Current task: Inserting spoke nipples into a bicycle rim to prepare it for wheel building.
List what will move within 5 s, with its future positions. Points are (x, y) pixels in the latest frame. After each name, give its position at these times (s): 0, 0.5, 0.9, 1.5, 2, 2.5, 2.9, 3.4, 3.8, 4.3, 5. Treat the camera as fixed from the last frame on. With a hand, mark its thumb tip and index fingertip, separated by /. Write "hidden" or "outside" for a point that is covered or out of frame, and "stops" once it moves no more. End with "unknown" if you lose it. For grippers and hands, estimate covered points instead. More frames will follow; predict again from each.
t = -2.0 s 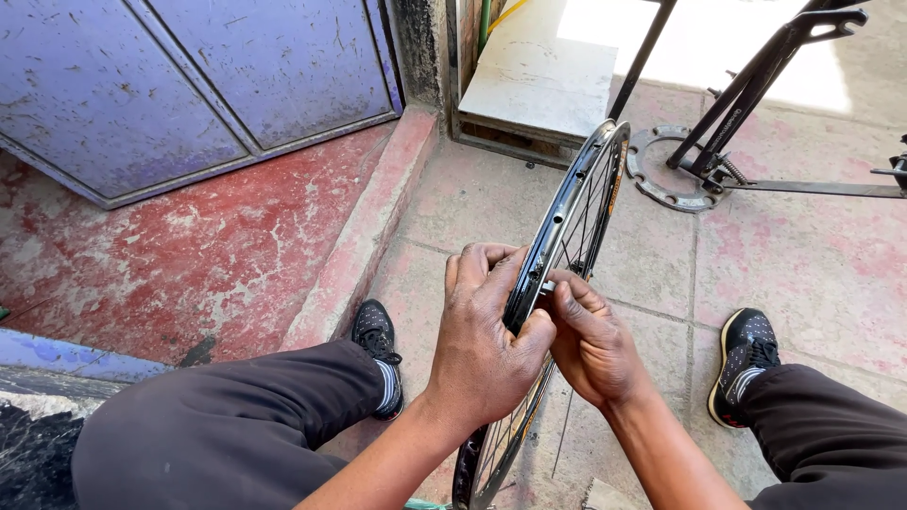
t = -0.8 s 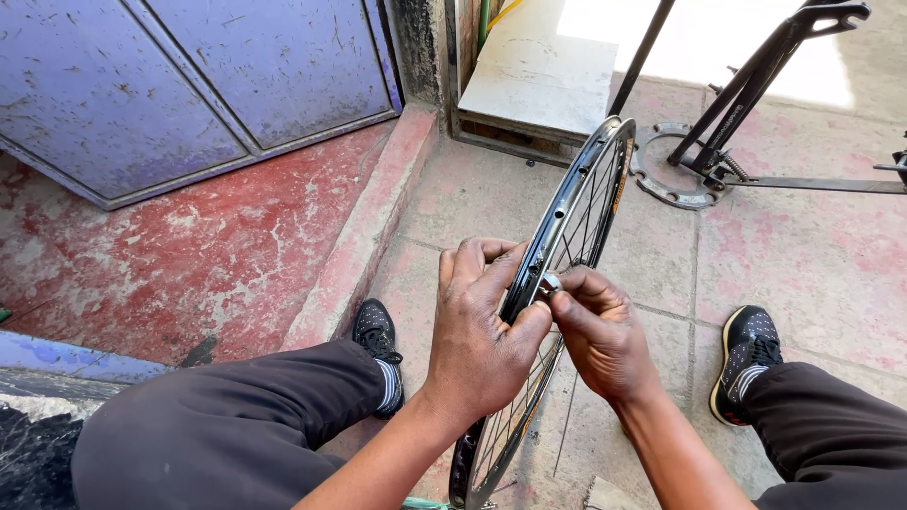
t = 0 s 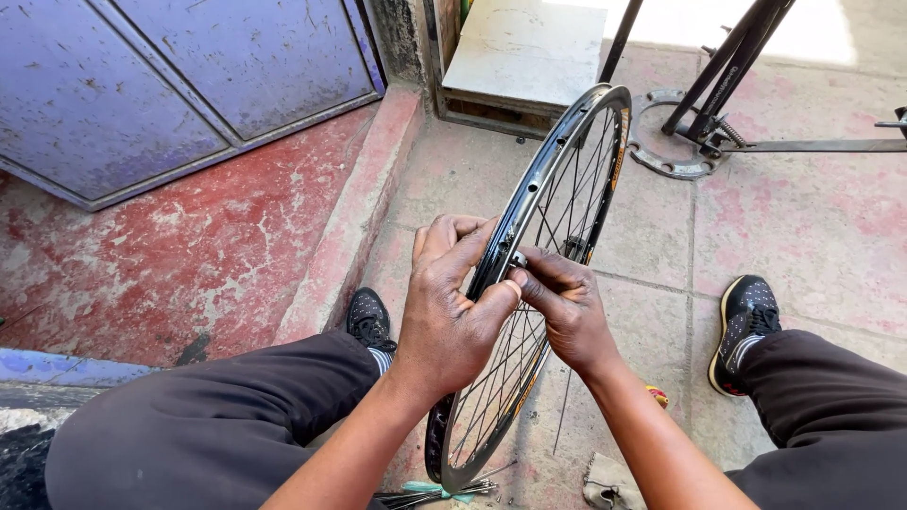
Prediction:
small silver spoke wrench: (517, 259) (519, 260) (515, 261) (514, 258) (515, 255) (515, 252) (514, 260) (537, 267) (535, 270) (544, 266) (550, 271)
left hand: (520, 283)/(520, 211) (510, 286)/(520, 213) (503, 287)/(518, 216) (509, 289)/(523, 221) (508, 287)/(520, 212) (508, 283)/(527, 222) (518, 283)/(524, 214) (531, 291)/(536, 219) (529, 292)/(534, 223) (531, 295)/(536, 222) (532, 294)/(539, 214)
right hand: (516, 280)/(506, 257) (520, 277)/(506, 248) (519, 276)/(507, 246) (530, 262)/(502, 245) (534, 256)/(509, 239) (533, 256)/(508, 232) (520, 267)/(513, 226) (503, 270)/(504, 247) (510, 287)/(517, 248) (522, 273)/(567, 255) (517, 290)/(544, 279)

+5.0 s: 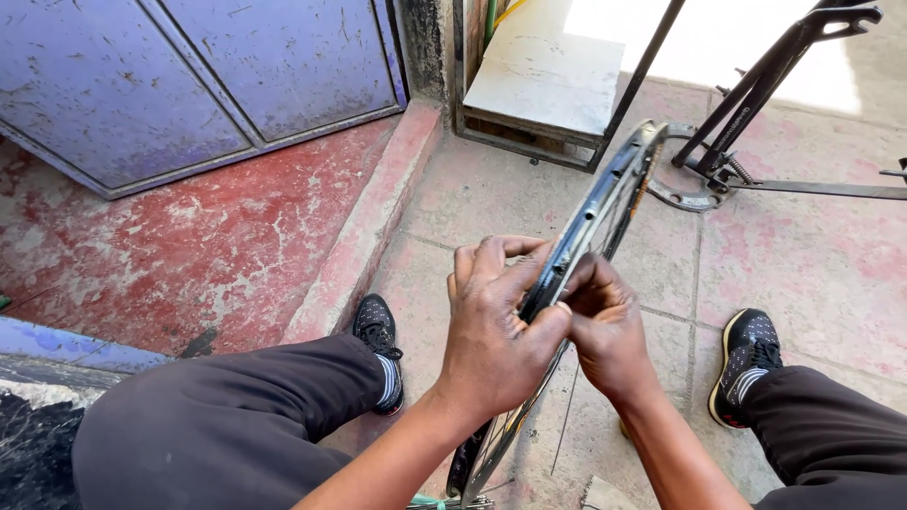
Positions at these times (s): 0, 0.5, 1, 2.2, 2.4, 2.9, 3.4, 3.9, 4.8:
black spoked bicycle wheel: (556, 300) (559, 302) (551, 304) (552, 315) (553, 313) (554, 317) (555, 320) stops
small silver spoke wrench: (571, 292) (575, 296) hidden (615, 287) (572, 309) (575, 299) (583, 311) (590, 321) (584, 315)
left hand: (558, 314)/(570, 237) (561, 318)/(575, 250) (553, 311)/(562, 241) (551, 337)/(565, 283) (561, 329)/(556, 272) (557, 330)/(559, 266) (561, 339)/(566, 271) (566, 344)/(575, 277) (566, 338)/(570, 271)
right hand: (539, 308)/(565, 299) (547, 304)/(560, 260) (555, 309)/(567, 299) (605, 310)/(610, 302) (573, 323)/(573, 301) (588, 305)/(559, 286) (574, 310)/(554, 296) (561, 335)/(552, 308) (599, 336)/(554, 283)

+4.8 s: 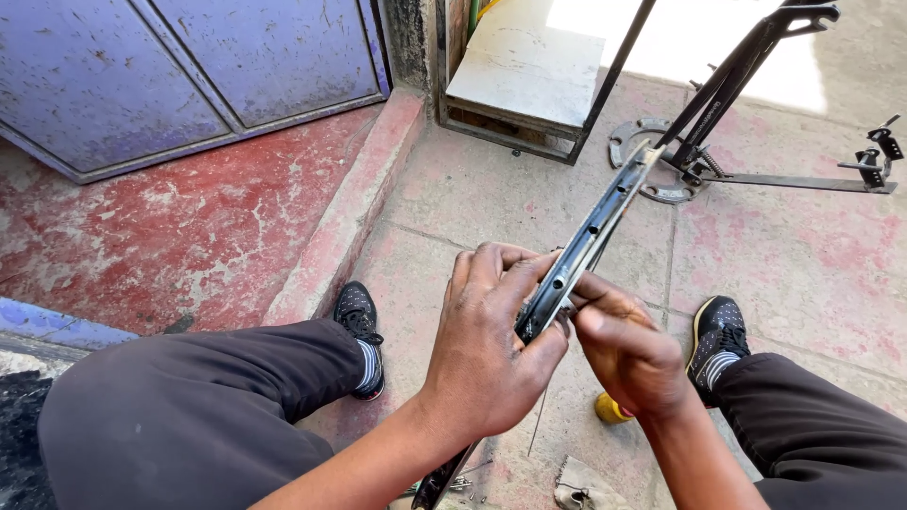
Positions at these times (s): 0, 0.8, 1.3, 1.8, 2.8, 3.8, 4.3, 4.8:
small silver spoke wrench: (570, 305) (578, 310) (563, 299) (594, 272) hidden (572, 297) hidden hidden
left hand: (551, 327)/(556, 259) (554, 336)/(571, 261) (546, 326)/(551, 261) (547, 355)/(559, 296) (544, 325)/(551, 245) (552, 326)/(557, 245) (550, 326)/(557, 248) (543, 319)/(549, 243)
right hand: (584, 326)/(539, 272) (548, 320)/(551, 263) (550, 318)/(570, 306) (587, 287)/(604, 279) (550, 301)/(550, 270) (550, 303)/(585, 288) (554, 299)/(567, 285) (546, 304)/(563, 300)

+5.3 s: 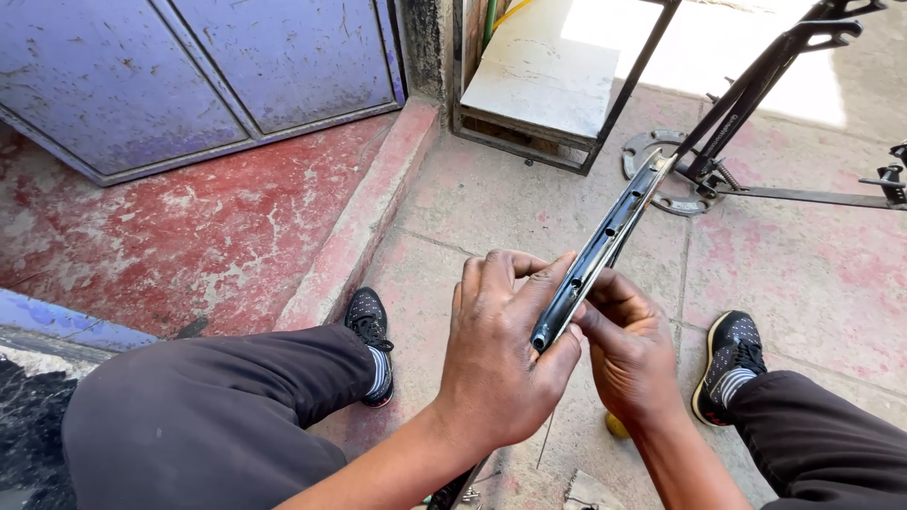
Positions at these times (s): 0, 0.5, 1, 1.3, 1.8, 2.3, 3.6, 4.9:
black spoked bicycle wheel: (556, 320) (533, 316) (548, 308) (548, 309) (567, 315) (557, 315) (532, 316) (541, 318)
small silver spoke wrench: hidden (562, 289) (568, 292) (565, 294) (590, 309) hidden (575, 285) hidden
left hand: (565, 331)/(572, 258) (567, 316)/(545, 274) (557, 323)/(546, 257) (557, 318)/(559, 250) (576, 336)/(578, 263) (576, 328)/(564, 257) (544, 312)/(561, 280) (554, 329)/(560, 259)
right hand: (573, 310)/(573, 280) (554, 325)/(559, 312) (569, 309)/(566, 290) (575, 306)/(573, 287) (571, 330)/(553, 289) (565, 326)/(589, 314) (564, 317)/(577, 305) (568, 297)/(544, 294)

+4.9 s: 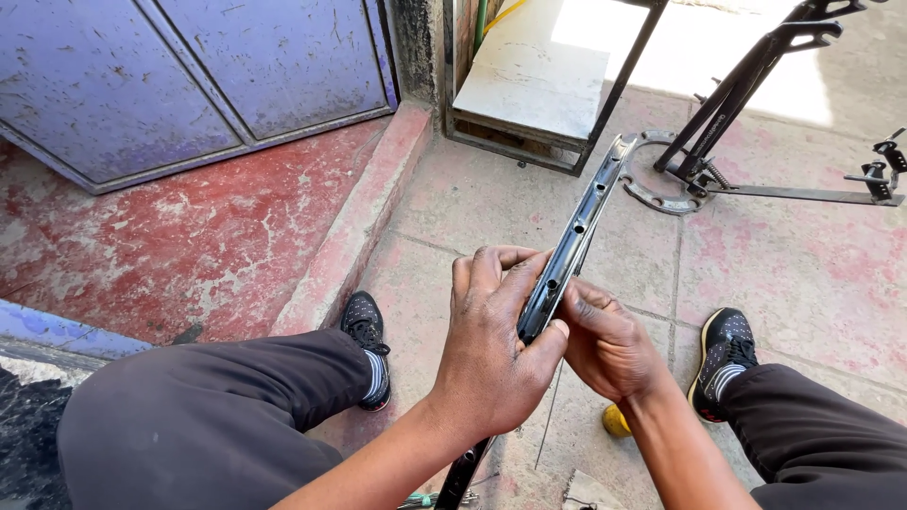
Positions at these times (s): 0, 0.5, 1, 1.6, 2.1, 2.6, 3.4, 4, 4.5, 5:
black spoked bicycle wheel: (537, 315) (556, 317) (539, 311) (540, 313) (556, 314) (543, 311) (555, 314) (534, 311) (554, 314) (539, 310)
left hand: (550, 325)/(556, 256) (568, 337)/(567, 259) (559, 318)/(555, 249) (555, 321)/(557, 247) (568, 339)/(570, 258) (559, 324)/(559, 247) (577, 329)/(565, 254) (558, 314)/(545, 248) (555, 358)/(557, 301) (543, 329)/(536, 303)
right hand: (565, 294)/(541, 292) (556, 332)/(534, 286) (563, 313)/(567, 305) (561, 321)/(557, 280) (550, 320)/(551, 279) (558, 311)/(566, 302) (557, 299)/(568, 274) (540, 330)/(539, 315) (596, 299)/(602, 288) (569, 302)/(552, 303)

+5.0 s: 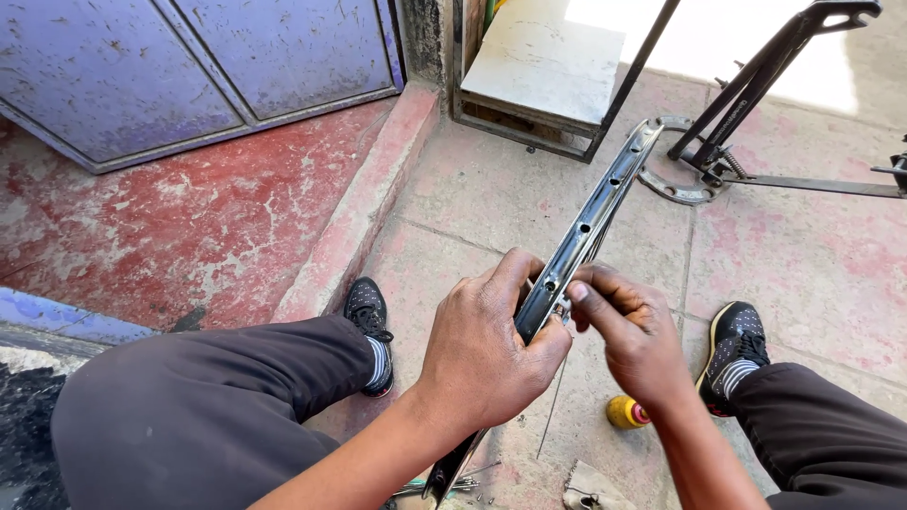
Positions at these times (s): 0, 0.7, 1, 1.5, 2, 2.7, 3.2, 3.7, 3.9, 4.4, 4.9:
small silver spoke wrench: (563, 305) (565, 302) (566, 301) (568, 300) (568, 295) hidden hidden hidden (571, 284) (559, 272) (559, 264)
left hand: (550, 321)/(542, 293) (552, 316)/(550, 261) (555, 315)/(553, 262) (555, 316)/(555, 260) (559, 315)/(553, 262) (573, 318)/(567, 267) (603, 329)/(573, 241) (565, 319)/(576, 266) (563, 297)/(564, 249) (545, 314)/(557, 223) (543, 311)/(555, 222)
right hand: (576, 292)/(558, 293) (582, 281)/(546, 283) (556, 312)/(551, 264) (584, 300)/(551, 269) (579, 297)/(582, 302) (601, 306)/(548, 271) (547, 341)/(529, 303) (564, 326)/(552, 308) (574, 303)/(573, 290) (553, 290)/(559, 270) (558, 281)/(547, 260)

